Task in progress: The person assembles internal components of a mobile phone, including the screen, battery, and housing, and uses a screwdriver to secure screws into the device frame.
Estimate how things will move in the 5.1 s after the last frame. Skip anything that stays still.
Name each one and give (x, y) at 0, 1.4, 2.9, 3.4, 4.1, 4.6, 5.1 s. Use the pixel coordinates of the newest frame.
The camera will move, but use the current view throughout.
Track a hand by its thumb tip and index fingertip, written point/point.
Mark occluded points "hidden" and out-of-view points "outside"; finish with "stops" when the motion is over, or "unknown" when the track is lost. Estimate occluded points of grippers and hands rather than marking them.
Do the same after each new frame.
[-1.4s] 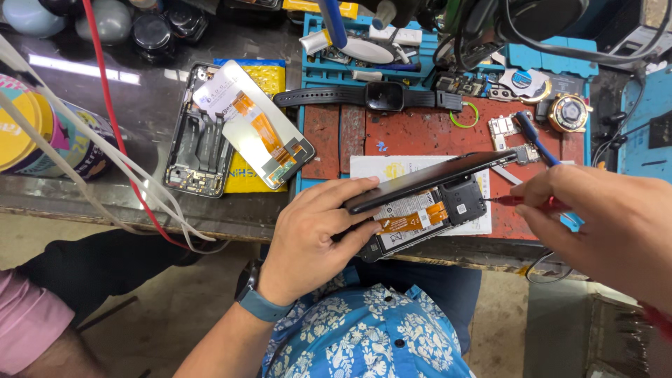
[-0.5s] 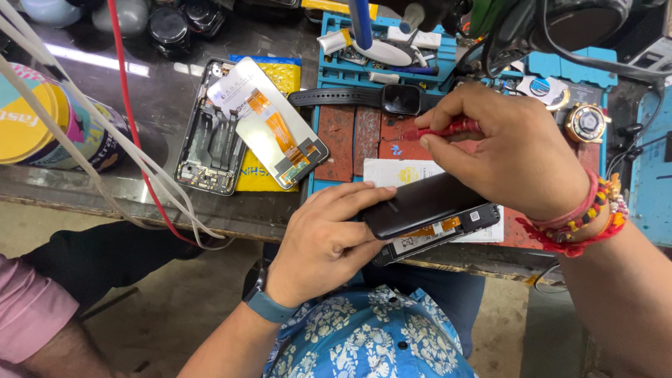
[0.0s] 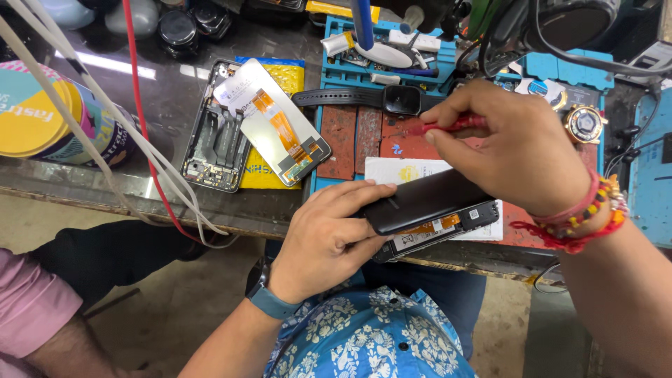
red precision screwdriver: (454, 126) (455, 228) (573, 230) (569, 229) (564, 220) (571, 221) (597, 230)
black phone back cover: (430, 201) (442, 181) (437, 167) (439, 167) (438, 168) (441, 179) (443, 194)
left hand: (384, 243)/(365, 242) (382, 232)/(389, 220) (390, 235)/(386, 200) (390, 235)/(386, 200) (389, 235)/(387, 202) (389, 237)/(389, 214) (390, 240)/(385, 230)
right hand: (432, 136)/(443, 121) (452, 241)/(465, 237) (568, 237)/(579, 233) (555, 236)/(573, 239) (541, 227)/(554, 203) (541, 226)/(553, 210) (571, 231)/(571, 206)

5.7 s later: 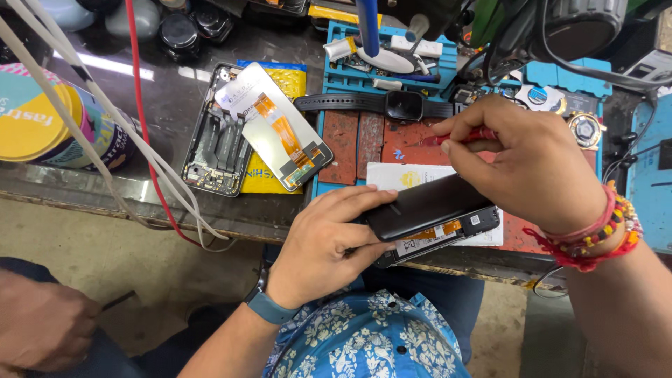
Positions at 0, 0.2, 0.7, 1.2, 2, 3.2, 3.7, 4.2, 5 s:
red precision screwdriver: (470, 135) (470, 131) (548, 213) (461, 224) (455, 229) (558, 171) (560, 159) (543, 161) (547, 169)
black phone back cover: (433, 206) (431, 205) (442, 178) (443, 184) (435, 175) (432, 165) (432, 168) (432, 169) (436, 187)
open phone body with battery and orange flex cable: (434, 235) (433, 234) (432, 225) (430, 227) (425, 222) (433, 220) stops
left hand: (389, 252)/(368, 249) (389, 252)/(371, 248) (390, 232)/(390, 209) (387, 236)/(392, 221) (389, 238)/(386, 208) (387, 234)/(385, 190) (385, 234)/(385, 196) (386, 236)/(389, 197) (383, 241)/(395, 227)
right hand: (450, 148)/(456, 135) (453, 141)/(461, 134) (542, 211)/(583, 197) (460, 236)/(484, 231) (454, 241)/(477, 233) (541, 173)/(562, 171) (519, 168)/(541, 152) (523, 174)/(544, 152) (534, 176)/(545, 153)

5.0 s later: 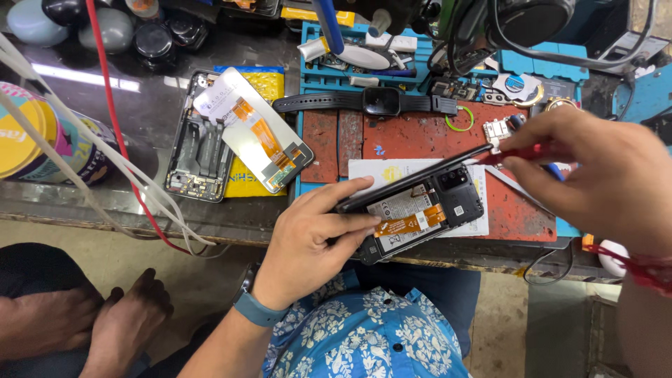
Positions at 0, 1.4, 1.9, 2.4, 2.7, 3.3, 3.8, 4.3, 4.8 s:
red precision screwdriver: (520, 154) (488, 145) (442, 217) (438, 222) (435, 224) (519, 162) (508, 162) (499, 155) (499, 151)
black phone back cover: (414, 178) (408, 177) (410, 170) (410, 174) (408, 168) (403, 161) stops
left hand: (365, 235)/(375, 220) (363, 240)/(372, 218) (369, 235)/(370, 211) (364, 232)/(371, 216) (369, 232)/(367, 208) (366, 230)/(365, 189) stops
right hand: (508, 162)/(517, 139) (476, 156)/(495, 141) (445, 230)/(461, 218) (436, 236)/(454, 227) (435, 238)/(454, 232) (502, 167)/(520, 163) (484, 166)/(504, 154) (469, 166)/(475, 157) (474, 166)/(489, 143)

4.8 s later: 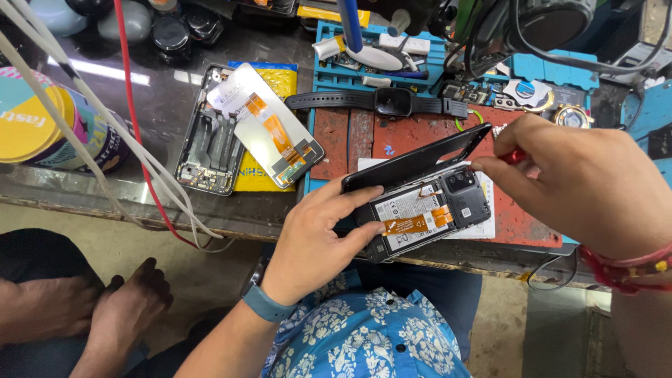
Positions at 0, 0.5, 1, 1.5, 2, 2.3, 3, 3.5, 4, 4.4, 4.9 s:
red precision screwdriver: (511, 158) (512, 161) (533, 163) (444, 136) (431, 130) (474, 135) (454, 212) (448, 217) (438, 226) (431, 233) (436, 243)
black phone back cover: (416, 163) (415, 162) (417, 163) (417, 202) (413, 203) (424, 191) (423, 176) (421, 173) (420, 162) stops
open phone body with battery and orange flex cable: (421, 214) (421, 214) (422, 215) (422, 232) (420, 231) (419, 227) (411, 222) (410, 220) (413, 214) (420, 207) (421, 206)
left hand: (377, 230)/(377, 189) (376, 230)/(377, 189) (378, 230)/(379, 192) (376, 251)/(365, 247) (375, 251)/(362, 246) (378, 242)/(380, 226) (379, 233)/(384, 217) (381, 231)/(381, 215) (366, 264)/(375, 189) (368, 250)/(374, 181) (371, 254)/(376, 188)
right hand: (486, 172)/(502, 150) (484, 173)/(499, 160) (503, 174)/(513, 157) (423, 143)/(431, 129) (407, 139)/(416, 124) (451, 144)/(466, 133) (442, 220)/(462, 211) (439, 224)/(458, 216) (436, 237)/(448, 223) (429, 247)/(442, 234) (434, 255)/(442, 240)

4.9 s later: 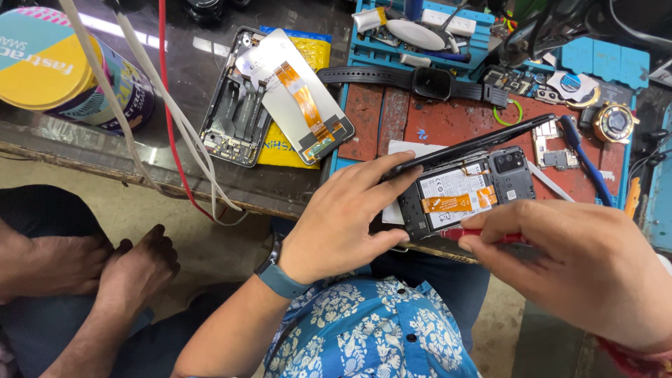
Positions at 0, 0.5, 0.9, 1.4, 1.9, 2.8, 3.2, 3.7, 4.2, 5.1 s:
red precision screwdriver: (475, 235) (460, 242) (438, 241) (437, 235) (431, 237) (465, 113) (526, 128) (489, 202) (480, 205) (458, 174)
black phone back cover: (469, 146) (467, 146) (469, 144) (469, 140) (471, 143) (453, 181) (460, 170) (474, 155) (474, 164) (440, 129)
left hand: (399, 239)/(417, 171) (400, 244)/(416, 170) (401, 242)/(415, 171) (401, 237)/(415, 167) (400, 236)/(415, 171) (404, 236)/(388, 223) (407, 242)/(397, 214) (417, 217)/(417, 190) (410, 215)/(415, 200) (410, 219)/(408, 149)
right hand: (471, 248)/(481, 233) (461, 257)/(465, 236) (458, 269)/(462, 251) (448, 268)/(447, 240) (457, 271)/(450, 245) (452, 121)/(460, 110) (514, 139)/(542, 124) (482, 214)/(504, 208) (478, 221)/(496, 212) (467, 187)/(473, 170)

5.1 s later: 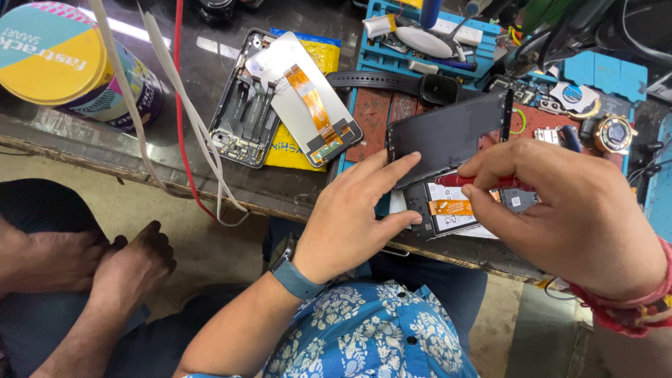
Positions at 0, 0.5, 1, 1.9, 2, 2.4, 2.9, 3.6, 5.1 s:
red precision screwdriver: (467, 181) (489, 184) (467, 177) (471, 167) (459, 172) (461, 172) (532, 112) (478, 121) (504, 206)
black phone back cover: (449, 136) (446, 135) (465, 140) (461, 136) (460, 136) (465, 134) (474, 186) (458, 189) (480, 162)
open phone body with battery and orange flex cable: (464, 203) (465, 198) (464, 199) (460, 200) (457, 201) (458, 200) (475, 216) (467, 218) (466, 199)
left hand: (416, 223)/(417, 154) (413, 211)/(414, 153) (392, 188)/(418, 157) (394, 188)/(413, 161) (393, 187)/(413, 160) (394, 187)/(412, 162) (395, 216)/(403, 218) (398, 215)/(402, 215) (422, 211)/(419, 191)
right hand: (475, 194)/(482, 177) (486, 195)/(498, 188) (475, 191)/(481, 177) (445, 187)/(464, 167) (449, 191)/(453, 168) (446, 187)/(457, 167) (510, 113)/(539, 95) (456, 128)/(468, 115) (497, 209)/(523, 200)

